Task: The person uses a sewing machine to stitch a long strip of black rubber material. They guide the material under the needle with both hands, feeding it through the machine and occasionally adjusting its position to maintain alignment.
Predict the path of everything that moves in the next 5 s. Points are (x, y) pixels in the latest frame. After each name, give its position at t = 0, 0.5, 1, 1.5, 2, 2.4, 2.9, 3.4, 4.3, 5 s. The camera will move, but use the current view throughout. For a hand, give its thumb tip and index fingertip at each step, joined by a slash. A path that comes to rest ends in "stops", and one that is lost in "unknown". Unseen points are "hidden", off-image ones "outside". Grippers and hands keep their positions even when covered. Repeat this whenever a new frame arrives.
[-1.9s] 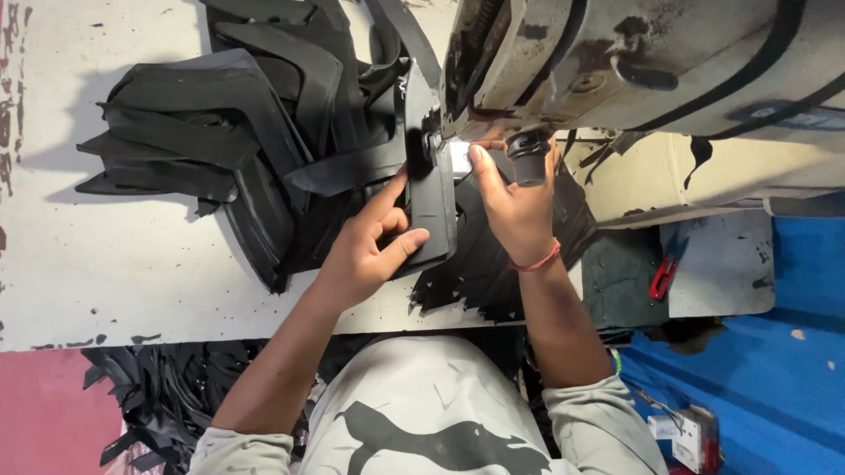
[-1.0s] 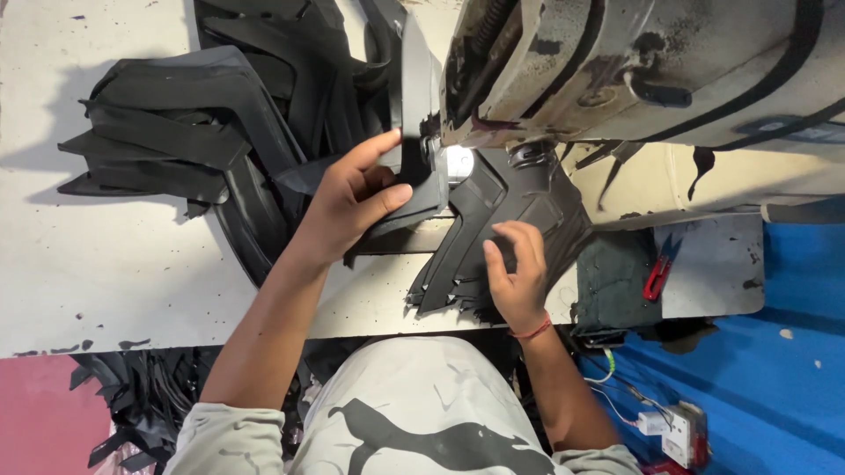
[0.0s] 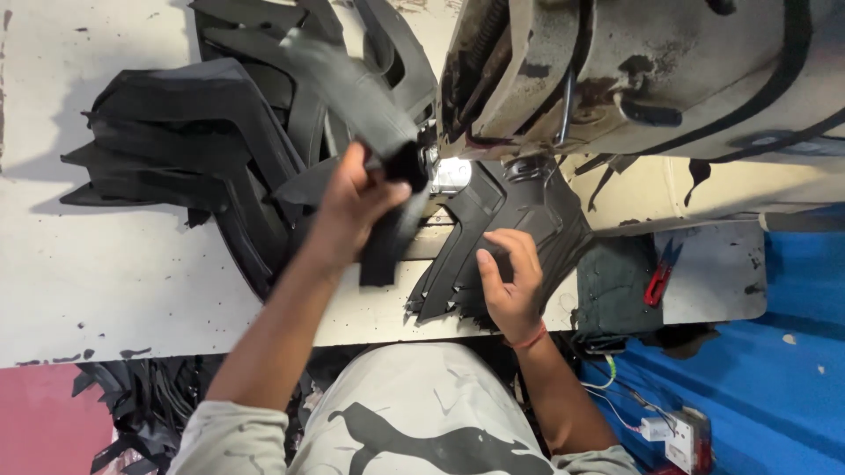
black angled rubber strip: (396, 148) (388, 167) (396, 138) (393, 118) (407, 82) (354, 86) (354, 86) (354, 86) (354, 86) hidden
black angled rubber strip: hidden hidden hidden hidden (522, 198) (510, 207) (451, 250) (432, 273) (421, 227) (408, 162)
left hand: (406, 187)/(397, 141) (419, 202)/(408, 177) (414, 234)/(399, 194) (411, 221)/(402, 184) (402, 187)/(399, 143) (450, 264)/(456, 251) (414, 229)/(398, 194) (417, 222)/(396, 157) (404, 253)/(398, 194) (395, 169)/(405, 137)
right hand: (483, 252)/(489, 236) (436, 211)/(432, 171) (434, 220)/(432, 180) (440, 215)/(435, 184) (421, 263)/(428, 219) (508, 180)/(533, 155) (436, 262)/(452, 225) (441, 225)/(438, 184) (440, 211)/(435, 178) (434, 219)/(435, 174)

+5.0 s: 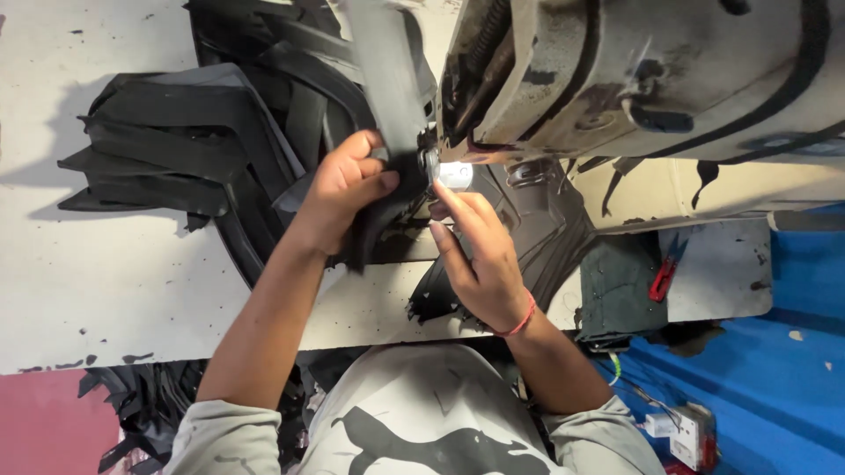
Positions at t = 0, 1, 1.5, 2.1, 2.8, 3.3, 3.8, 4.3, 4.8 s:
black angled rubber strip: (407, 169) (412, 157) (405, 116) (376, 88) stops
stack of flat black rubber pieces: (515, 240) (515, 240) (515, 240) (515, 240) (521, 247) (557, 249) (572, 253) (553, 246) (513, 249)
left hand: (394, 175)/(403, 141) (422, 274)/(401, 231) (403, 227)/(397, 188) (432, 265)/(436, 250) (457, 270)/(441, 222) (498, 273)/(476, 215) (494, 257)/(476, 203) (539, 284)/(499, 197) (498, 291)/(478, 204)
right hand: (435, 227)/(435, 182) (438, 226)/(434, 187) (443, 221)/(433, 186) (503, 217)/(525, 192) (511, 218)/(526, 182) (572, 261)/(586, 245) (560, 270)/(595, 247) (570, 277)/(592, 250) (516, 277)/(539, 244)

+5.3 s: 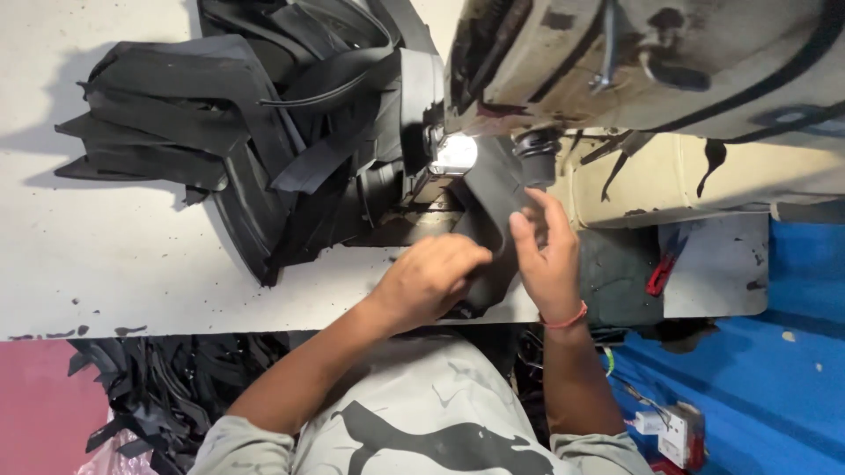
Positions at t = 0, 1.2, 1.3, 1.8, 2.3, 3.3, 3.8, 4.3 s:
black angled rubber strip: (502, 224) (431, 237) (435, 237) (432, 224) (426, 158) (425, 146) (433, 100) (422, 40)
left hand: (463, 283)/(483, 257) (413, 201)/(397, 155) (418, 217)/(408, 178) (416, 243)/(402, 226) (412, 170)/(415, 123) (429, 235)/(416, 193) (423, 241)/(414, 247) (409, 175)/(412, 158)
right hand: (514, 218)/(527, 196) (453, 218)/(451, 174) (454, 220)/(452, 176) (457, 210)/(452, 174) (456, 212)/(453, 173) (453, 224)/(453, 180) (456, 219)/(454, 180) (450, 235)/(455, 190)

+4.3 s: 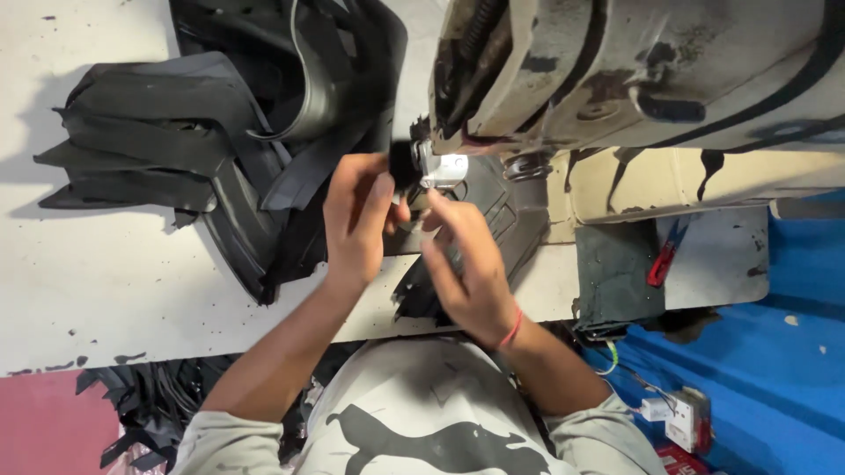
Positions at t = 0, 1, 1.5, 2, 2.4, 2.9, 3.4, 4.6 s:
black angled rubber strip: (383, 46) (284, 60) stops
black angled rubber strip: (499, 218) (423, 269) (413, 254) (413, 245) (400, 208) (392, 168) (389, 161) (399, 85)
left hand: (386, 181)/(388, 164) (409, 242)/(383, 176) (398, 201)/(372, 140) (397, 274)/(391, 213) (391, 227)/(392, 168) (384, 168)/(390, 128) (400, 212)/(375, 184) (397, 195)/(385, 159)
right hand: (429, 240)/(431, 194) (439, 239)/(439, 199) (427, 224)/(424, 177) (434, 218)/(428, 180) stops

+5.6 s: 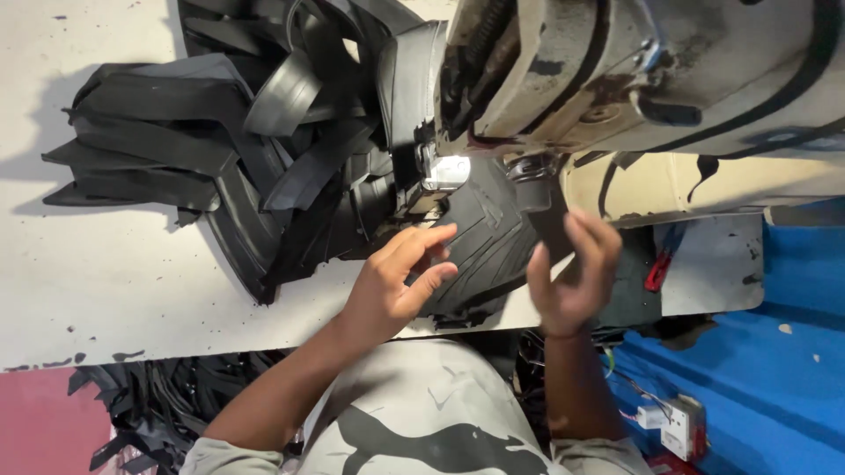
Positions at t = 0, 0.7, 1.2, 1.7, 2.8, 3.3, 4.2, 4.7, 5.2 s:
black angled rubber strip: (495, 211) (427, 268) (422, 245) (410, 212) (394, 169) (398, 174) (403, 146) (405, 110) (405, 98)
left hand: (450, 271)/(453, 228) (398, 206)/(382, 152) (411, 269)/(398, 221) (391, 219)/(394, 166) (417, 209)/(394, 167) (403, 201)/(398, 160) (406, 211)/(398, 181) (403, 221)/(395, 187) (382, 199)/(391, 166)
right hand: (536, 243)/(560, 215) (434, 225)/(430, 181) (439, 218)/(432, 178) (437, 215)/(429, 176) (442, 213)/(432, 172) (434, 223)/(432, 178) (439, 216)/(432, 172) (440, 216)/(433, 178) (412, 309)/(405, 273)

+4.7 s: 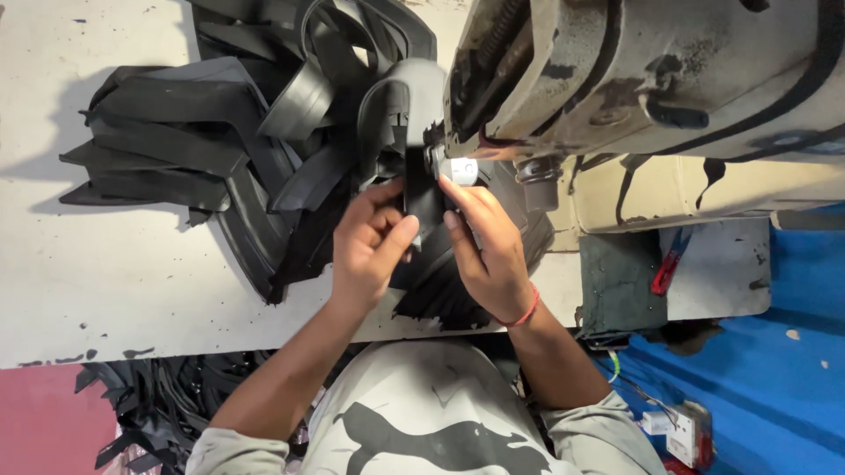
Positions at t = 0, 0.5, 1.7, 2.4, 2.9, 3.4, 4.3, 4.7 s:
black angled rubber strip: (417, 112) (416, 101) (398, 65) stops
black angled rubber strip: hidden (483, 220) (470, 241) (439, 269) (436, 259) (433, 245) (417, 171) (410, 172)
loose heap of black rubber strips: (243, 142) (246, 145) (222, 123) stops
left hand: (411, 222)/(403, 189) (389, 201)/(400, 168) (447, 241)/(444, 208) (420, 221)/(408, 170) (415, 198)/(401, 144) (414, 271)/(408, 213) (404, 168)/(405, 119) (422, 210)/(393, 167)
right hand: (448, 217)/(442, 180) (418, 309)/(412, 273) (453, 282)/(446, 271) (448, 237)/(449, 197) (446, 221)/(444, 177) (450, 222)/(445, 182) (442, 218)/(445, 175) (443, 226)/(444, 181)

